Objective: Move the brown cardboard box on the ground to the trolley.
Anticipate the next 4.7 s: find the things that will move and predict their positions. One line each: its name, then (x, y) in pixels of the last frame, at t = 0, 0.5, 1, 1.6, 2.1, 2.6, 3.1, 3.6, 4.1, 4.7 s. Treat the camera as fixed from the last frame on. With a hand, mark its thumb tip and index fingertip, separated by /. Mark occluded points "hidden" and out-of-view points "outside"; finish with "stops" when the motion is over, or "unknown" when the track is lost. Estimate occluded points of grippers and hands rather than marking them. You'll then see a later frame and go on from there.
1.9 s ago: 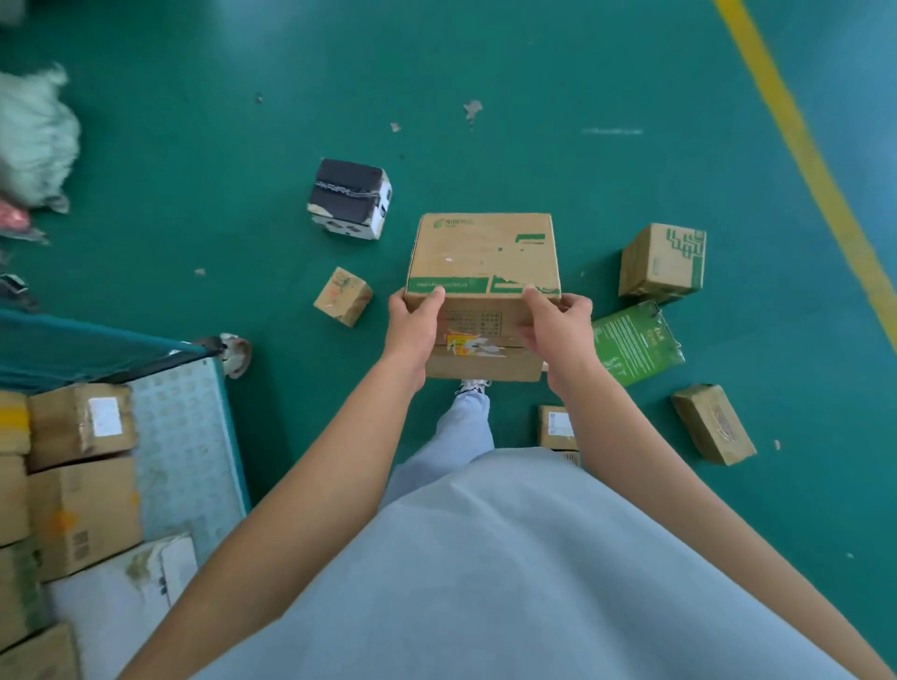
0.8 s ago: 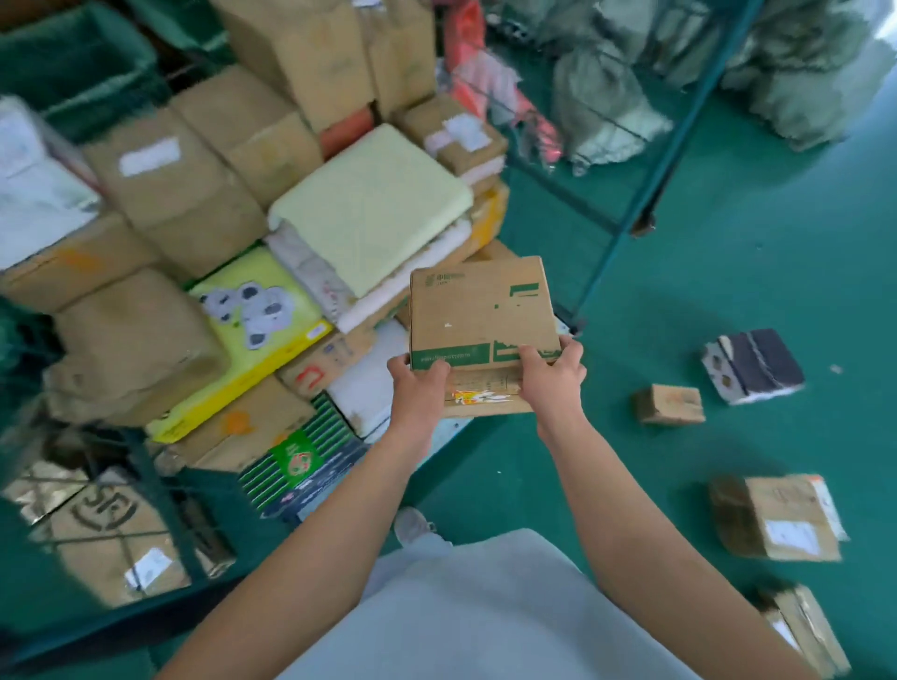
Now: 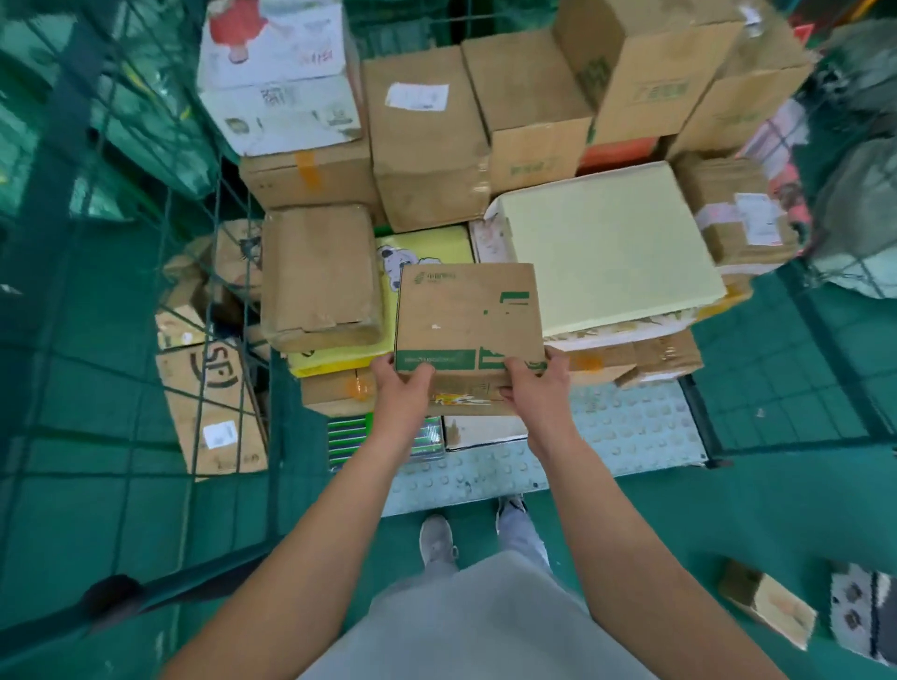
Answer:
brown box with green stripe and torn label: (468, 336) (435, 285) (437, 272) (431, 259) (430, 260) (420, 248) (420, 248) (420, 248) (420, 248) hidden
left hand: (426, 369)/(400, 355) (416, 326)/(368, 286) (394, 305)/(366, 281) (385, 253)/(375, 259) (388, 255)/(358, 260) (433, 300)/(403, 315) (473, 326)/(464, 331) (549, 478)/(545, 478) outside outside
right hand: (506, 356)/(534, 345) (488, 297)/(505, 252) (465, 278)/(482, 258) (456, 243)/(466, 247) (453, 241)/(483, 247) (492, 269)/(502, 287) (566, 304)/(549, 317) (673, 529)/(644, 521) outside outside

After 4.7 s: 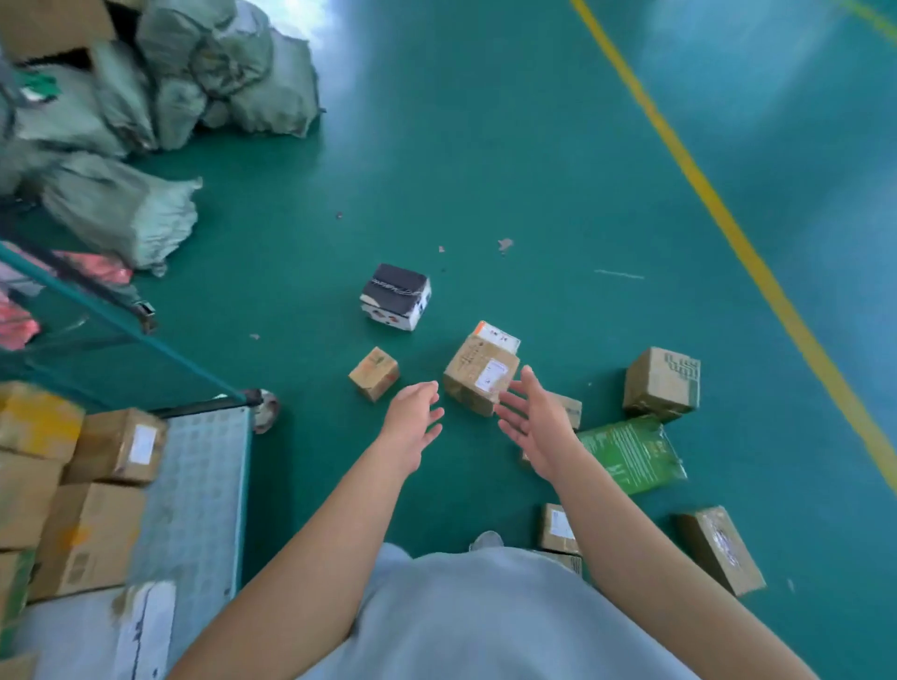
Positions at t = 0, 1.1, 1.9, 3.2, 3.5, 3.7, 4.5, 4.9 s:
taped brown VIP box with white shipping label: (481, 373) (481, 373) (481, 373) (451, 300) (422, 265) (401, 254) (266, 367) (157, 520)
left hand: (434, 386)/(438, 387) (481, 264)/(484, 267) (472, 329)/(471, 333) (426, 286)/(417, 292) (394, 253)/(386, 258) (375, 245)/(364, 255) (241, 387)/(229, 410) (97, 587)/(90, 616)
right hand: (520, 372)/(505, 388) (541, 280)/(529, 296) (513, 346)/(509, 351) (466, 304)/(476, 311) (447, 260)/(460, 265) (428, 235)/(444, 243) (279, 325)/(285, 308) (149, 482)/(169, 437)

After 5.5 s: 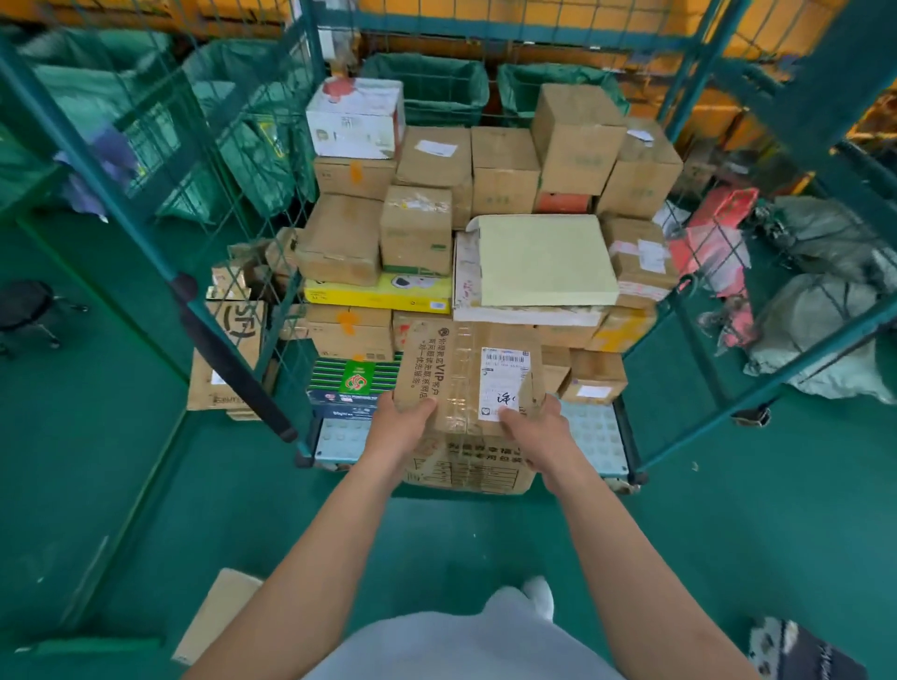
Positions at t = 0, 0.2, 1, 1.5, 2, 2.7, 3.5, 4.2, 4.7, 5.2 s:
taped brown VIP box with white shipping label: (468, 404) (450, 376) (394, 202) (352, 147) (335, 141) (324, 133) (332, 147) hidden hidden hidden
left hand: (432, 397)/(416, 390) (416, 375)/(401, 370) (371, 207)/(348, 211) (328, 140)/(302, 146) (311, 134)/(291, 140) (338, 172)/(318, 150) (397, 204)/(386, 187) (556, 429)/(565, 422) outside outside
right hand: (497, 406)/(536, 395) (477, 376)/(512, 368) (417, 212)/(428, 214) (375, 158)/(391, 165) (353, 137)/(379, 158) (353, 174)/(360, 156) (413, 203)/(424, 201) (579, 479)/(586, 476) outside outside

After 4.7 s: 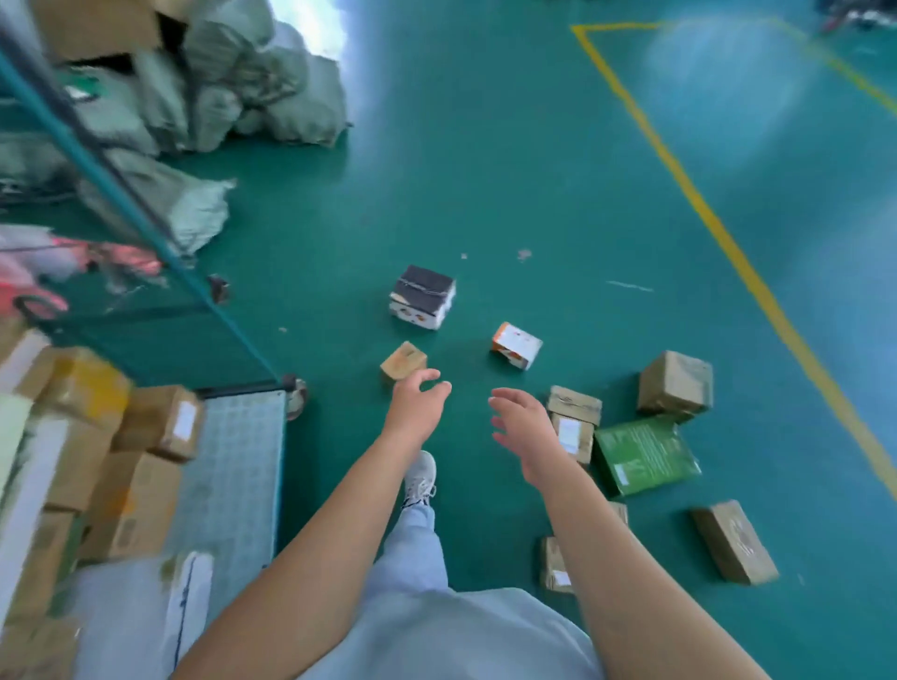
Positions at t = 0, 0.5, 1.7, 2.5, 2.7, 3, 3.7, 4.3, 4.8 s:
brown box with green maze pattern: (676, 386) (676, 386) (676, 386) (676, 386) (676, 386) (682, 391) (655, 371) (709, 329) (612, 293)
left hand: (446, 384)/(443, 372) (550, 283)/(550, 281) (726, 262)/(717, 266) (686, 333)/(681, 333) (675, 348)/(671, 344) (674, 358)/(671, 348) (671, 335)/(658, 330) (737, 265)/(696, 281) (608, 249)/(588, 264)
right hand: (493, 403)/(488, 397) (585, 319)/(582, 316) (770, 324)/(764, 327) (699, 362)/(697, 363) (681, 373)/(678, 378) (675, 387)/(680, 403) (679, 362)/(678, 382) (791, 289)/(795, 324) (685, 246)/(693, 273)

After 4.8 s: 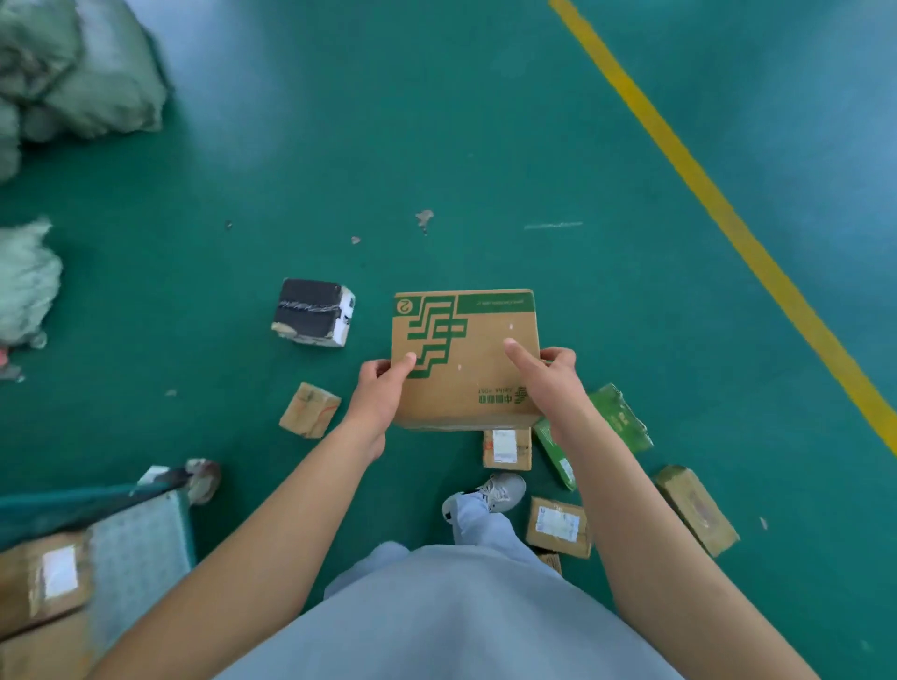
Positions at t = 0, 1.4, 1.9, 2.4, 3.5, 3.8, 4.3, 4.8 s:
brown box with green maze pattern: (465, 359) outside outside outside outside outside outside outside
left hand: (410, 354)/(399, 366) outside outside outside unknown
right hand: (510, 340)/(542, 352) outside outside outside unknown

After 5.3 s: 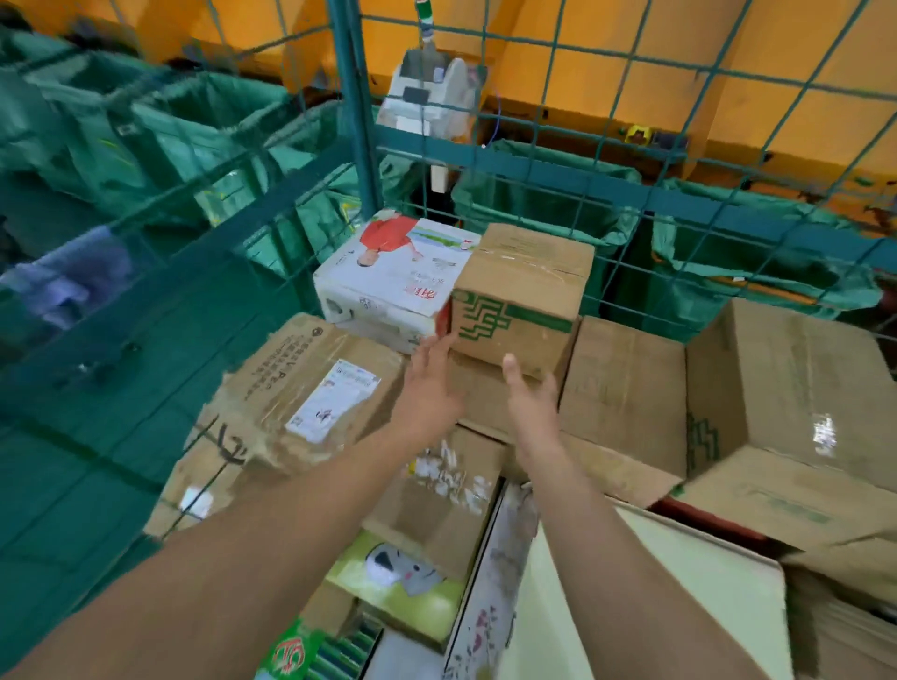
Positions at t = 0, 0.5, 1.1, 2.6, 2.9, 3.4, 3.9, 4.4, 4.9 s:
left hand: (455, 393)/(453, 338) outside/(179, 643) outside outside outside outside outside outside outside
right hand: (511, 351)/(547, 369) (214, 639)/(229, 630) outside outside outside outside outside outside outside

